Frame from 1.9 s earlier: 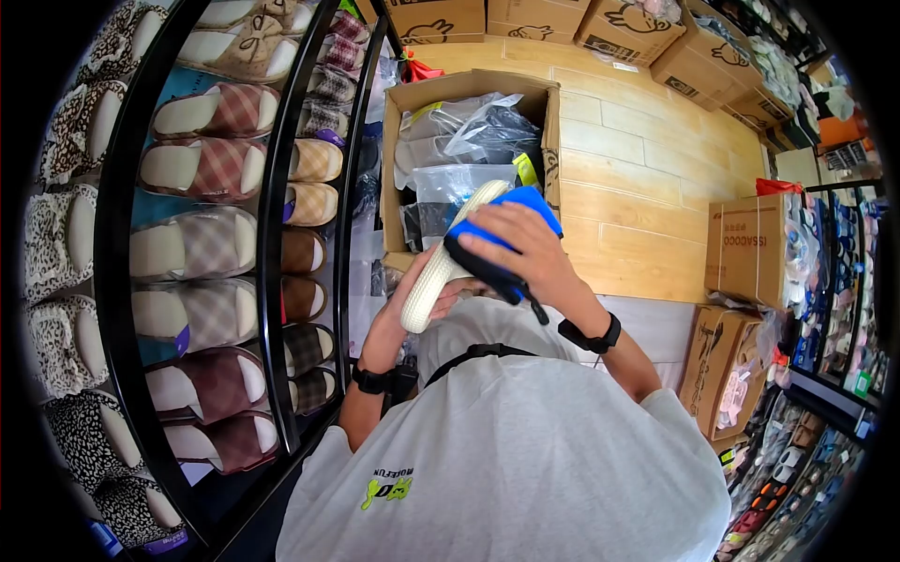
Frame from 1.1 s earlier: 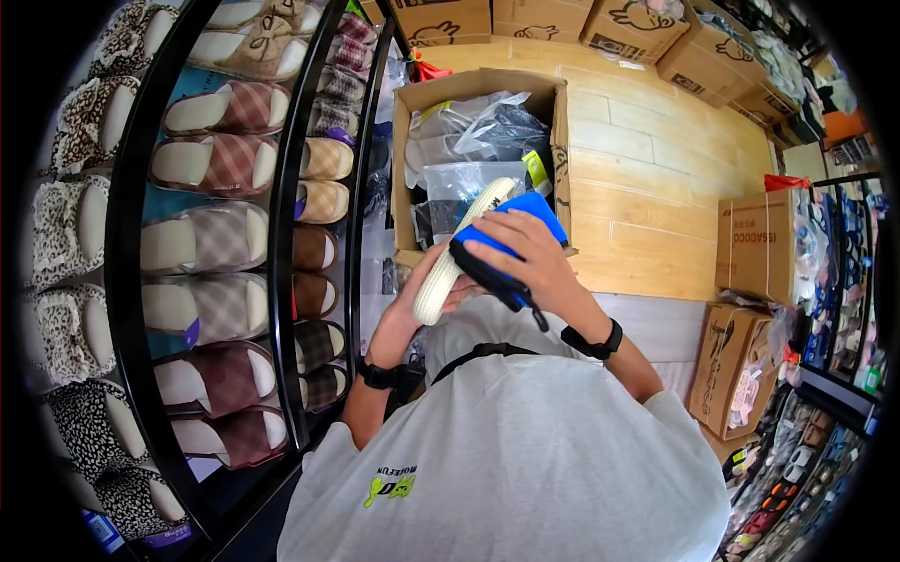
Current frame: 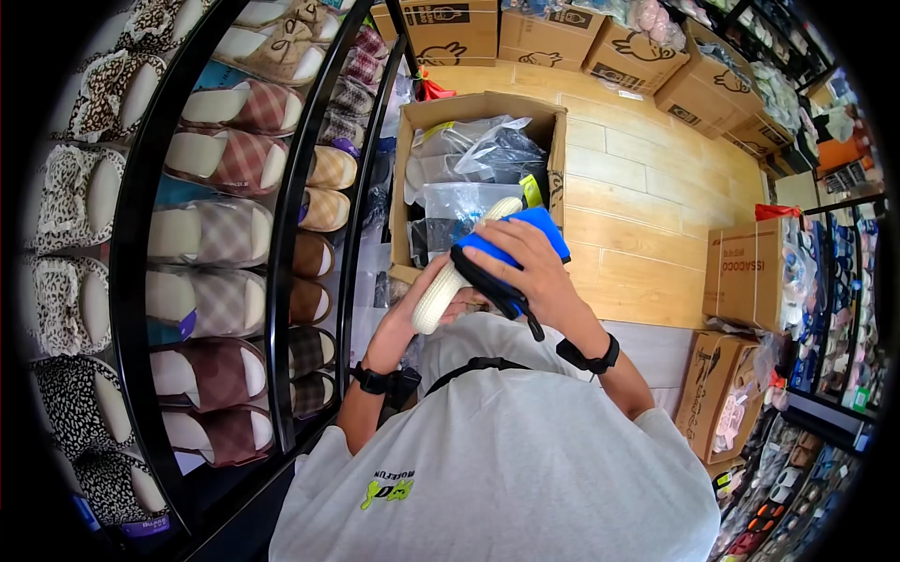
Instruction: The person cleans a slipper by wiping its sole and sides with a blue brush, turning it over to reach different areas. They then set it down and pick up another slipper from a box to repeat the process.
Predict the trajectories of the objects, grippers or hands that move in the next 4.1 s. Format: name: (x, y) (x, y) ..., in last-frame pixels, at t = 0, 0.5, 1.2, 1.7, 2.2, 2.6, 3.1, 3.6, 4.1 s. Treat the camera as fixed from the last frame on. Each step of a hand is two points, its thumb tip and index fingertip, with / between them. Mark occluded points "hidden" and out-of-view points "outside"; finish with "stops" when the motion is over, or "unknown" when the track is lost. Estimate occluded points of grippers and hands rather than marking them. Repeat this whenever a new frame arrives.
right hand: (495, 276)/(469, 239) (511, 267)/(481, 232) (497, 294)/(464, 265) (500, 275)/(481, 235) (505, 275)/(490, 234) (507, 275)/(488, 238) (501, 290)/(476, 262) (511, 292)/(474, 274) (507, 279)/(476, 252)

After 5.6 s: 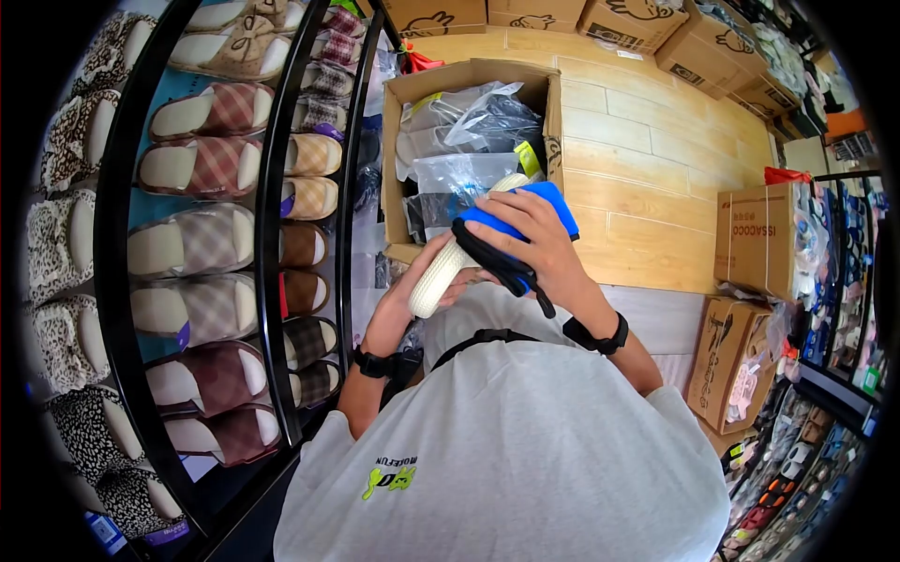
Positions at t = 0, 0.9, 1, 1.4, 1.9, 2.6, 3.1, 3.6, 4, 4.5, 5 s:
cream slide slipper: (451, 254) (447, 247) (453, 254) (452, 254) (459, 251) (458, 250) (470, 246) (458, 253) (461, 249) (471, 245) (469, 245)
blue and black cleaning brush pad: (516, 236) (508, 246) (516, 235) (516, 236) (517, 233) (521, 229) (534, 218) (521, 234) (523, 232) (531, 221) (531, 223)
right hand: (496, 255)/(471, 216) (489, 281)/(457, 254) (493, 264)/(471, 224) (496, 269)/(469, 234) (487, 259)/(471, 214) (505, 246)/(474, 213) (515, 234)/(491, 194) (506, 252)/(474, 222) (503, 251)/(474, 219) (513, 237)/(489, 196) (513, 236)/(487, 200)

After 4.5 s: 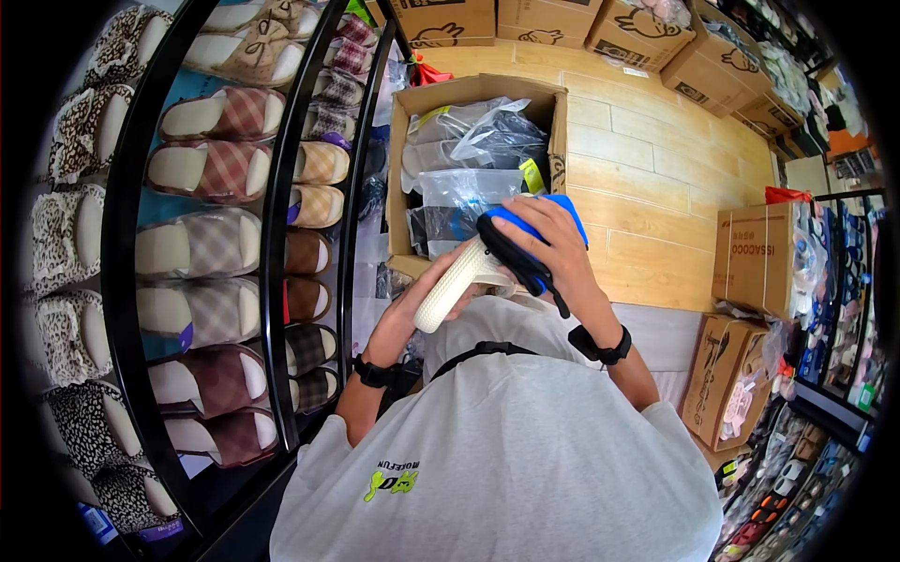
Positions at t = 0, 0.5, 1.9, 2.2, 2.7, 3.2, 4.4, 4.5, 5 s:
cream slide slipper: (474, 261) (472, 262) (452, 279) (474, 261) (480, 259) (472, 265) (453, 281) (450, 284) (467, 271)
blue and black cleaning brush pad: (534, 242) (534, 244) (516, 260) (532, 233) (529, 246) (531, 256) (511, 257) (510, 260) (522, 247)
left hand: (448, 238)/(482, 271) (451, 233)/(488, 271) (435, 233)/(468, 270) (448, 238)/(483, 260) (457, 232)/(489, 260) (458, 237)/(482, 279) (442, 237)/(470, 283) (433, 244)/(460, 281) (441, 246)/(466, 273)
right hand: (516, 257)/(494, 216) (516, 256)/(493, 221) (505, 280)/(465, 258) (498, 243)/(500, 197) (508, 259)/(508, 210) (502, 279)/(490, 237) (495, 276)/(461, 244) (494, 281)/(458, 251) (486, 271)/(475, 228)

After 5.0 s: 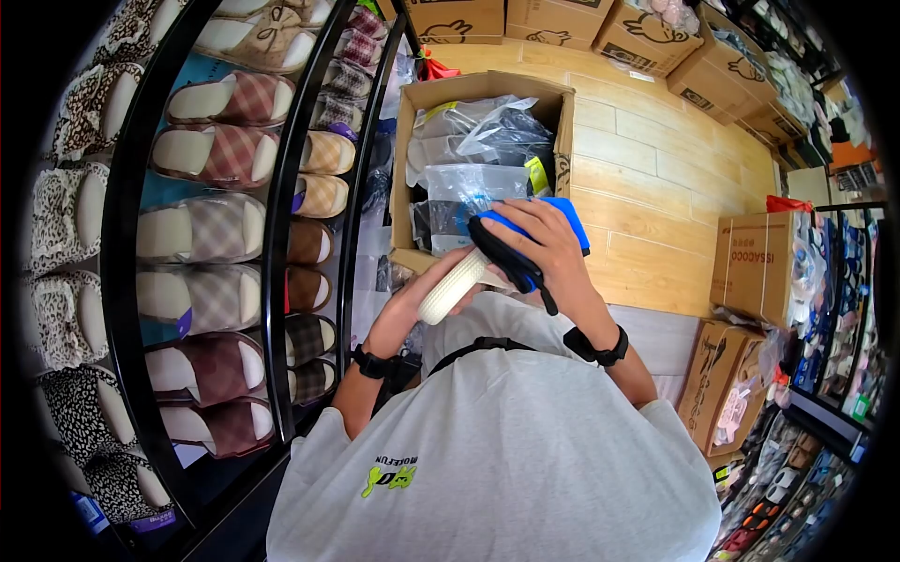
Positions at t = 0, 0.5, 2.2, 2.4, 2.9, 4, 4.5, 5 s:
cream slide slipper: (471, 266) (445, 281) (457, 233) (457, 198) (449, 251) (417, 262) (421, 260) (410, 254)
blue and black cleaning brush pad: (530, 242) (504, 246) (486, 213) (492, 219) (493, 217) (446, 268) (449, 269) (427, 251)
left hand: (445, 240)/(470, 267) (438, 250)/(458, 275) (437, 245)/(451, 225) (429, 238)/(443, 192) (438, 250)/(465, 241) (408, 231)/(439, 267) (407, 233)/(432, 265) (388, 235)/(414, 268)
right hand: (493, 264)/(484, 221) (485, 281)/(456, 246) (464, 245)/(426, 202) (476, 253)/(427, 217) (465, 253)/(439, 210) (440, 288)/(394, 259) (440, 295)/(401, 264) (414, 273)/(379, 234)

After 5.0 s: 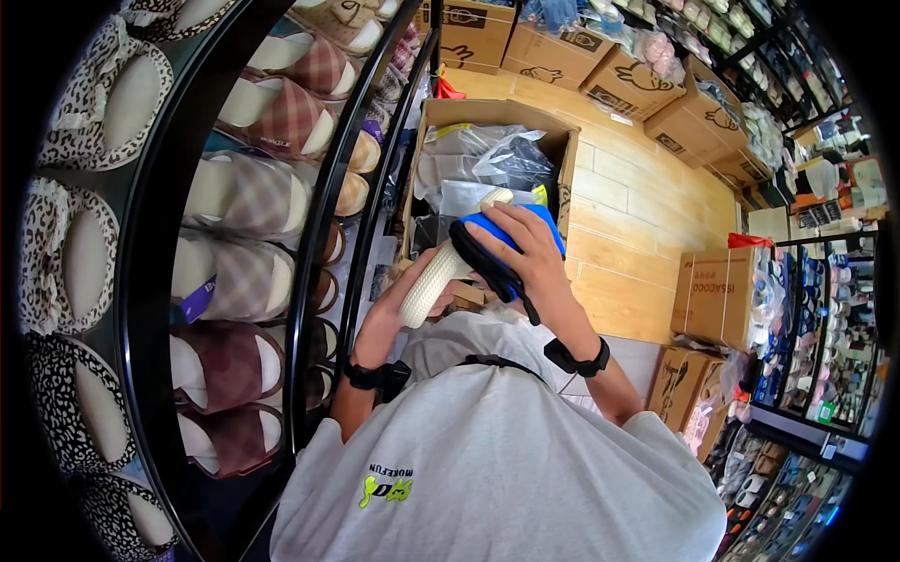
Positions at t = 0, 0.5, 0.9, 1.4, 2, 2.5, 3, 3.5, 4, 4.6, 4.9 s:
cream slide slipper: (450, 259) (450, 253) (459, 258) (464, 269) (453, 279) (461, 285) (455, 285) (443, 285) (438, 288) (452, 285) (451, 284)
blue and black cleaning brush pad: (508, 250) (510, 247) (519, 251) (520, 257) (510, 289) (522, 274) (515, 272) (506, 277) (499, 280) (517, 275) (514, 287)
left hand: (428, 238)/(455, 272) (423, 234)/(453, 263) (437, 236)/(464, 261) (449, 254)/(466, 256) (442, 255)/(464, 283) (439, 256)/(461, 287) (436, 256)/(457, 291) (429, 250)/(454, 284) (432, 253)/(454, 289) (440, 250)/(463, 293) (442, 252)/(463, 293)
right hand: (486, 271)/(465, 228) (492, 266)/(472, 225) (499, 270)/(486, 230) (499, 272)/(494, 228) (499, 303)/(468, 274) (502, 290)/(482, 253) (488, 290)/(476, 247) (486, 293)/(464, 255) (484, 297)/(456, 264) (502, 291)/(477, 257) (501, 305)/(473, 277)

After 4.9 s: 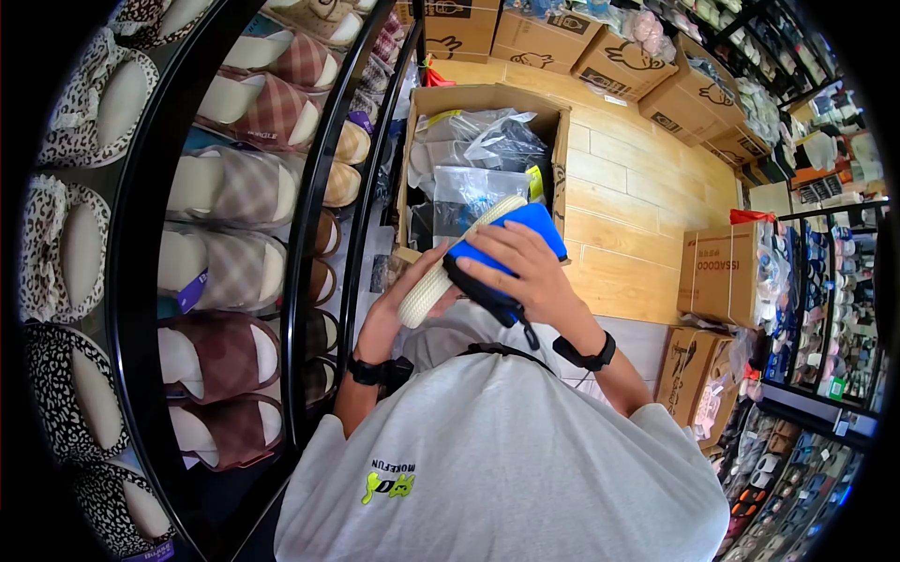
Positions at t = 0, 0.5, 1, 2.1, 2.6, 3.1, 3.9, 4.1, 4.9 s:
cream slide slipper: (444, 264) (450, 272) (453, 273) (457, 284) (467, 276) (443, 291) (439, 278) (441, 277) (445, 272)
blue and black cleaning brush pad: (505, 260) (509, 253) (513, 254) (519, 268) (527, 257) (503, 267) (495, 273) (498, 270) (505, 264)
left hand: (433, 232)/(457, 272) (433, 243)/(463, 279) (435, 247)/(465, 284) (447, 248)/(472, 286) (444, 244)/(474, 275) (431, 248)/(460, 279) (423, 249)/(452, 274) (420, 249)/(447, 278) (426, 244)/(452, 281)
right hand: (494, 279)/(461, 251) (494, 270)/(469, 235) (495, 271)/(470, 233) (501, 292)/(473, 257) (498, 278)/(481, 237) (486, 288)/(455, 255) (479, 295)/(447, 264) (484, 291)/(450, 262) (488, 283)/(461, 246)

